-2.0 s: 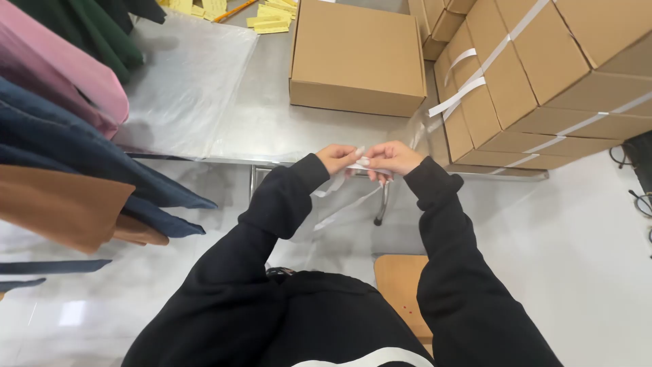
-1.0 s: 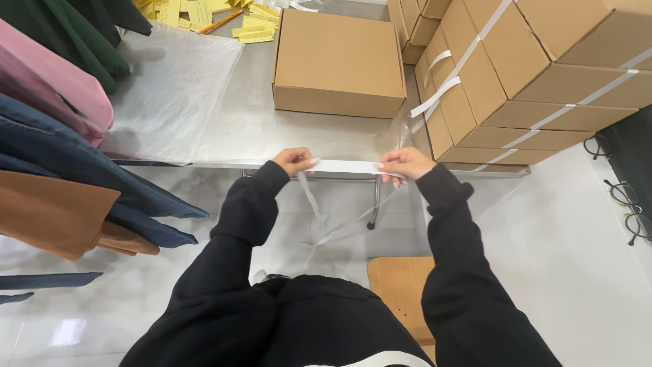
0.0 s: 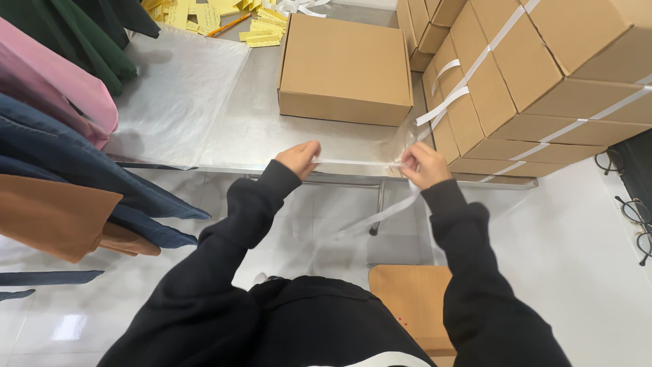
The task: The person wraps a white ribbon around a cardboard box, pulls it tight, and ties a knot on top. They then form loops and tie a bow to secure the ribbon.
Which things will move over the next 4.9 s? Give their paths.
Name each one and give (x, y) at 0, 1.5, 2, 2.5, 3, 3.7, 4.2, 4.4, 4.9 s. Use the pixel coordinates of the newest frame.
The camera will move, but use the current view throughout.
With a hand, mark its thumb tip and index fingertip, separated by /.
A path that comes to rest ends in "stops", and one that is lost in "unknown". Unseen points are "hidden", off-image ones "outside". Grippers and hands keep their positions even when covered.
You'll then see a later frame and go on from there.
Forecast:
white ribbon: (357, 163) (349, 148) (343, 69) (344, 49) (342, 37) (342, 59) (342, 60) (342, 66) (342, 61)
left hand: (316, 167)/(317, 156) (299, 138)/(295, 142) (292, 57)/(287, 64) (292, 31)/(285, 36) (290, 17)/(278, 20) (281, 40)/(278, 45) (281, 44)/(278, 50) (277, 57)/(275, 60) (280, 51)/(278, 58)
right hand: (398, 166)/(402, 161) (402, 157)/(400, 160) (396, 77)/(402, 76) (396, 59)/(404, 61) (398, 46)/(404, 54) (406, 83)/(408, 80) (408, 84)/(407, 83) (407, 88)/(407, 89) (411, 79)/(412, 82)

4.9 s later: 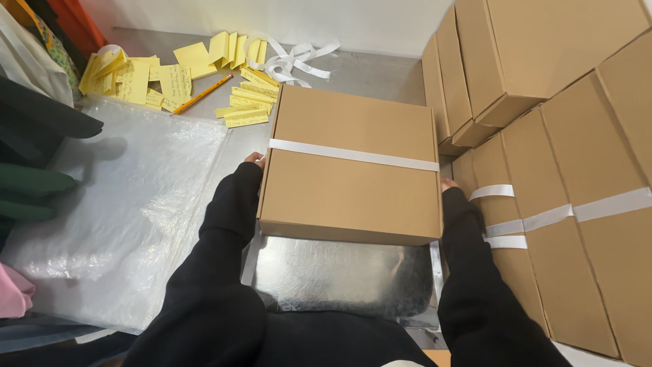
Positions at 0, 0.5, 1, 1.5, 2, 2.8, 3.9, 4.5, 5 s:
cardboard box: (351, 163) (350, 169) (351, 102) (352, 89) (353, 86) (350, 92) (346, 97) stops
white ribbon: (354, 155) (343, 131) (415, 181) (392, 154) (363, 146) (354, 153) (345, 157) (353, 140) (350, 141)
left hand: (271, 154)/(270, 161) (239, 155)/(243, 155) (247, 127)/(249, 128) (283, 119)/(281, 114) (349, 128)/(355, 127) (347, 137)/(352, 144) (352, 134)/(354, 141) (349, 130)/(343, 139) (351, 132)/(340, 134)
right hand: (443, 174)/(443, 173) (436, 173)/(433, 176) (430, 146)/(425, 146) (397, 133)/(398, 127) (368, 130)/(365, 129) (363, 134)/(360, 133) (339, 154)/(342, 152) (416, 197)/(425, 186) (352, 143)/(355, 139)

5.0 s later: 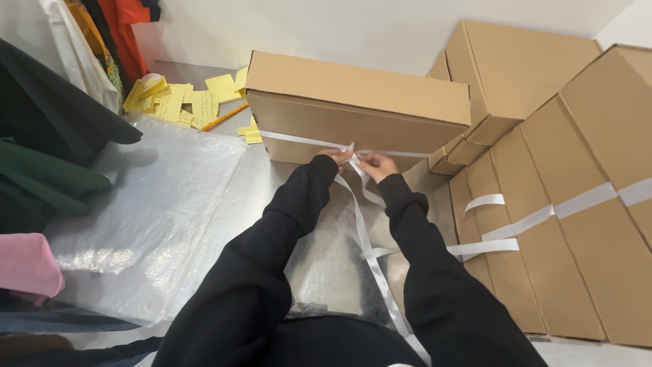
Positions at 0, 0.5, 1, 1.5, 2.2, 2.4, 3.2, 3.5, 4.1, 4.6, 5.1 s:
white ribbon: (354, 159) (353, 155) (351, 150) (353, 150) (353, 149) (349, 152) (352, 149) (351, 149) (347, 142) (352, 146) (353, 144)
left hand: (354, 150)/(345, 153) (353, 146)/(344, 157) (349, 137)/(347, 146) (341, 172)/(342, 150) (352, 144)/(345, 144) (357, 148)/(345, 146) (352, 146)/(341, 137) (345, 143)/(344, 140) (333, 138)/(338, 131) (356, 143)/(342, 129) (354, 141)/(353, 133)
right hand: (355, 161)/(358, 158) (357, 154)/(358, 154) (358, 148)/(360, 148) (360, 147)/(361, 148) (361, 146)/(362, 148) (361, 146)/(362, 148) (362, 145)/(362, 148) stops

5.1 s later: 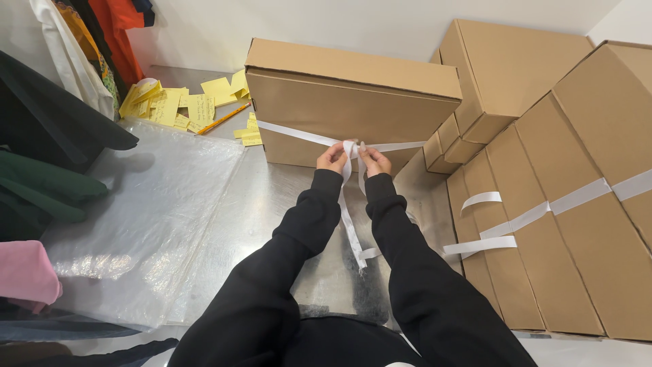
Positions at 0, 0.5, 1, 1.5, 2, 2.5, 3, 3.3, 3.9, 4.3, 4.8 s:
cardboard box: (350, 104) (350, 104) (350, 104) (350, 104) (350, 104) (350, 104) (350, 104) (350, 104) (368, 109) (371, 112) (311, 87)
white ribbon: (350, 149) (350, 147) (350, 143) (359, 144) (354, 138) (362, 140) (362, 139) (364, 140) (363, 137) (369, 144) (301, 116)
left hand: (351, 146)/(351, 138) (346, 137)/(346, 127) (346, 127)/(354, 123) (371, 95)/(382, 95) (383, 74)/(384, 72) (380, 72)/(387, 78) (357, 61)/(367, 53) (372, 70)/(370, 64) (382, 80)/(381, 70) (380, 128)/(378, 74) (277, 91)/(266, 27)
right hand: (360, 145)/(359, 148) (359, 144)/(360, 148) (354, 153)/(354, 154) (346, 162)/(347, 159) (346, 165)/(349, 165) (347, 156)/(348, 154) (362, 163)/(377, 167) (357, 165)/(367, 165) (365, 173)/(365, 168) (362, 178)/(357, 169) (355, 170)/(345, 165)

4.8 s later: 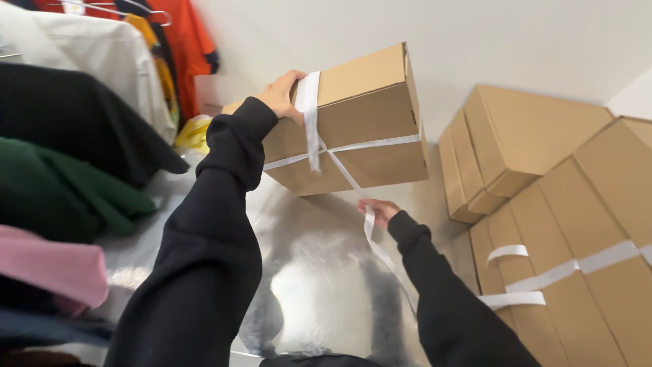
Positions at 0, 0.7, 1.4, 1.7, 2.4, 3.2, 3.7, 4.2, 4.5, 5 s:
cardboard box: (336, 127) (319, 204) (324, 267) (326, 264) (340, 243) (349, 242) stops
white ribbon: (324, 151) (278, 195) (318, 262) (330, 277) (336, 220) (351, 231) (355, 228) (353, 226) (354, 235) (351, 228)
left hand: (307, 129)/(304, 79) (283, 228)/(278, 162) (300, 291)/(316, 252) (318, 289)/(328, 266) (334, 298)/(336, 275) (345, 245)/(348, 226) (356, 217)/(357, 211) (361, 200)/(358, 204) (357, 207)/(355, 205) (365, 219)/(367, 214)
right hand: (368, 204)/(359, 199) (421, 160)/(404, 173) (366, 163)/(365, 171) (369, 164)/(365, 168) (362, 190)/(362, 184) (366, 210)/(370, 210) (368, 220)/(368, 217) (363, 224)/(367, 224) (356, 237)/(359, 237) (348, 236)/(350, 242)

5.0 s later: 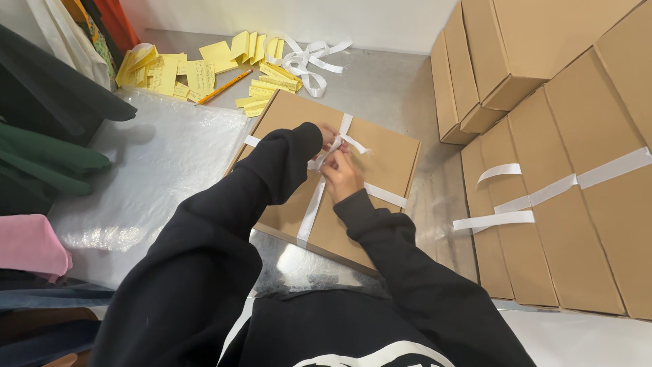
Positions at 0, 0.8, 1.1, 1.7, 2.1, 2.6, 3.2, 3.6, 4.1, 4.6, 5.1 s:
cardboard box: (321, 178) (321, 178) (321, 178) (321, 178) (321, 178) (329, 172) (342, 181) stops
white ribbon: (326, 158) (324, 168) (322, 167) (328, 166) (327, 166) (325, 165) (338, 179) stops
left hand: (343, 147)/(345, 141) (329, 164)/(338, 143) (327, 162)/(336, 142) (314, 149)/(317, 153) (306, 158)/(309, 161) (279, 138)/(275, 143) (284, 175)/(280, 181) (281, 165)/(279, 170) (279, 176)/(277, 180) (280, 170)/(278, 175) (284, 171)/(279, 177)
right hand: (321, 167)/(324, 172) (345, 177)/(342, 167) (318, 180)/(320, 165) (342, 172)/(340, 168) (342, 176)/(329, 166) (338, 176)/(325, 167) (354, 185)/(340, 182) stops

